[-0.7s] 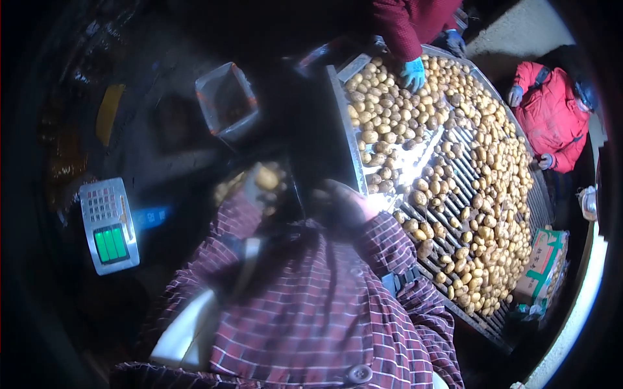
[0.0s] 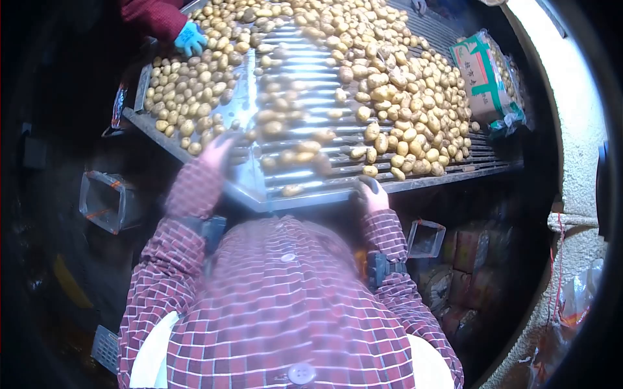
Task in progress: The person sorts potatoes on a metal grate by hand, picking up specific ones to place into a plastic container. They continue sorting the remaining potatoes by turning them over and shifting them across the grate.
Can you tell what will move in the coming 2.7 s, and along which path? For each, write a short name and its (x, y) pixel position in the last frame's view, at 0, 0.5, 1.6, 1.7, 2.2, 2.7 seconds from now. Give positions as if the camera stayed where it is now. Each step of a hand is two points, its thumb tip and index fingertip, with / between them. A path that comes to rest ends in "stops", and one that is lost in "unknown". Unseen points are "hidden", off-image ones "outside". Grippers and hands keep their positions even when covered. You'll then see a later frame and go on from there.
handful of potatoes: (300, 156) (300, 156) (310, 145) (307, 138) (250, 153) (177, 178)
left hand: (232, 138)/(238, 136) (285, 171)/(285, 167) (311, 153)/(306, 134) (312, 148)/(302, 130) (300, 128)/(296, 114) (179, 175)/(174, 162)
right hand: (358, 181)/(357, 177) (345, 153)/(339, 151) (323, 143)/(315, 127) (322, 138)/(313, 122) (289, 134)/(282, 116) (196, 170)/(185, 134)

